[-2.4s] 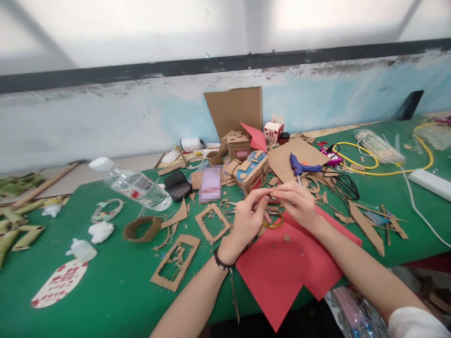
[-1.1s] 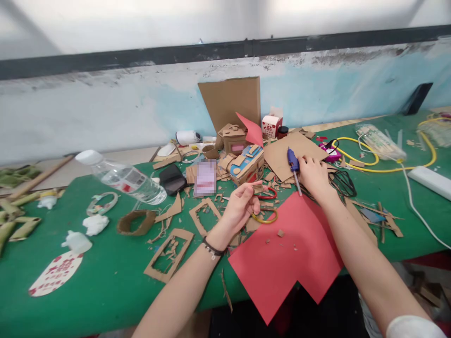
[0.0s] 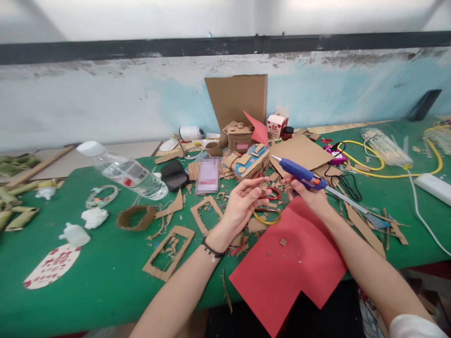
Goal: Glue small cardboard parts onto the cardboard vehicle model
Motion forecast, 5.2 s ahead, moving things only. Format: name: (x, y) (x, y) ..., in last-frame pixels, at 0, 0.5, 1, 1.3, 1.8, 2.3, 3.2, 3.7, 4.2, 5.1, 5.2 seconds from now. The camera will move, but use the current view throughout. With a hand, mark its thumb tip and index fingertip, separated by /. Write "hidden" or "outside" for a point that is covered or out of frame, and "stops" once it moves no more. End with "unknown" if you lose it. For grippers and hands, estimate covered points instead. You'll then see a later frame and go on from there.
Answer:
blue hot glue gun: (301, 175) (297, 181) (294, 188) (292, 188) (290, 188) (290, 189) (291, 188) (291, 188) (291, 188) (289, 192) (289, 192)
left hand: (263, 189)/(261, 182) (265, 187)/(263, 184) (256, 183)/(254, 178) stops
right hand: (289, 181)/(285, 182) (282, 186)/(281, 185) (279, 193)/(291, 197) (277, 192)/(292, 197) (275, 194)/(285, 196) (274, 194)/(290, 198) (275, 193)/(291, 197) (276, 194)/(287, 196) (273, 195)/(289, 197) stops

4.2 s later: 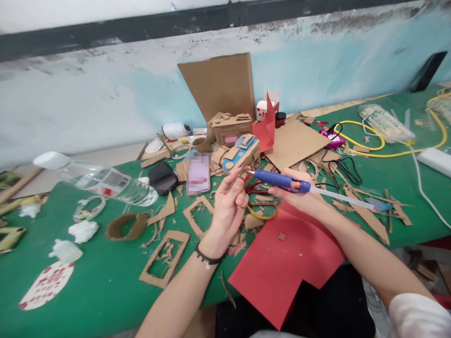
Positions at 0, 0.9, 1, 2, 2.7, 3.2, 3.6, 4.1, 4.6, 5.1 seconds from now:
blue hot glue gun: (282, 181) (280, 187) (280, 187) (303, 169) (307, 164) (311, 153) (296, 155) (301, 148) (295, 159) (296, 162)
small cardboard part: (246, 174) (248, 174) (248, 174) (237, 171) (238, 172) (238, 173) (237, 173) (242, 174) stops
left hand: (243, 180)/(238, 172) (245, 181)/(241, 171) (245, 180)/(241, 170) (233, 174)/(233, 169) (234, 174)/(235, 170) (235, 174)/(236, 167) (232, 174)/(238, 175) (237, 175)/(240, 168) stops
right hand: (265, 190)/(283, 190) (264, 193)/(281, 191) (264, 193)/(281, 191) (282, 171)/(292, 176) (287, 166)/(294, 169) (297, 156)/(296, 168) (289, 161)/(286, 160) (296, 151)/(292, 158) (288, 167)/(285, 172) (286, 170)/(286, 171)

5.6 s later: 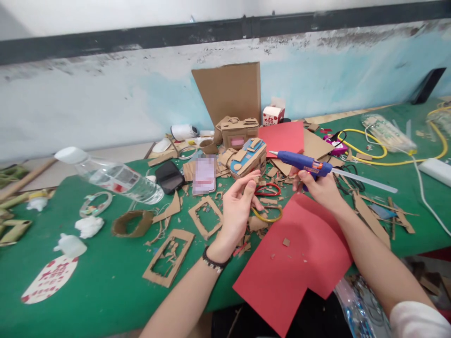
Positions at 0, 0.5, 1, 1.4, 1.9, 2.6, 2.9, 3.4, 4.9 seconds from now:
blue hot glue gun: (304, 163) (298, 179) stops
right hand: (297, 170)/(293, 175) (293, 187)/(294, 189) (287, 188)/(292, 190) (286, 188)/(291, 190) (284, 189)/(291, 189) (286, 188)/(292, 188) (285, 189)/(291, 189) (284, 188)/(290, 188) (286, 188)/(296, 188)

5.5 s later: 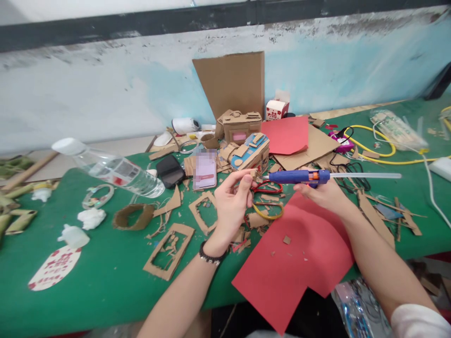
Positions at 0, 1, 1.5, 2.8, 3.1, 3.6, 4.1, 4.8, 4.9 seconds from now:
blue hot glue gun: (299, 177) (305, 173) (341, 137) (326, 139) stops
small cardboard part: (254, 174) (239, 167) (244, 170) (249, 177) (261, 184) (265, 183) (268, 183) stops
left hand: (251, 174)/(254, 172) (239, 170)/(242, 169) (242, 172)/(245, 169) (244, 175)/(250, 171) (253, 179)/(256, 175) (258, 181)/(259, 177) (263, 183)/(263, 178) stops
right hand: (288, 186)/(298, 185) (293, 180)/(299, 181) (341, 150)/(344, 137) (266, 185)/(266, 186) (268, 185)/(267, 186) (270, 183)/(270, 185) (273, 183)/(273, 185) stops

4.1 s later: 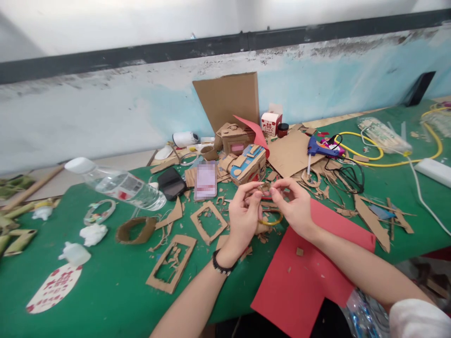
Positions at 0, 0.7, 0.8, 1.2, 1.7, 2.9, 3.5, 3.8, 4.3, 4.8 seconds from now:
left hand: (261, 190)/(261, 186) (263, 191)/(264, 187) (263, 191)/(264, 187) (263, 195)/(264, 184) (269, 199)/(268, 186) (266, 196)/(267, 186) (266, 195)/(266, 186) (266, 195)/(265, 185) (267, 197)/(268, 186) (269, 199)/(271, 188)

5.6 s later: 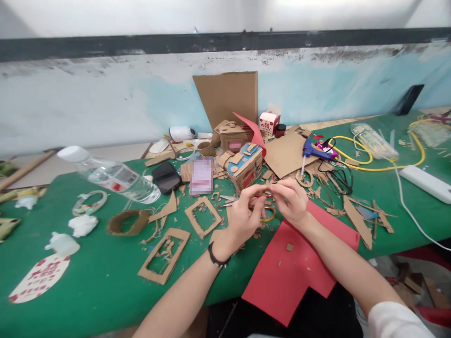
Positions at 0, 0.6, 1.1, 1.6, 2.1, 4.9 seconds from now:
small cardboard part: (267, 191) (269, 190) (269, 191) (268, 189) (275, 179) (272, 174)
left hand: (263, 200)/(265, 187) (263, 200)/(267, 188) (262, 200)/(264, 188) (263, 198)/(261, 186) (234, 179)/(234, 187) unknown
right hand: (275, 191)/(269, 188) (273, 193)/(268, 190) (274, 191)/(269, 187) (273, 188)/(270, 185) (278, 179)/(276, 176) (275, 178)/(273, 176)

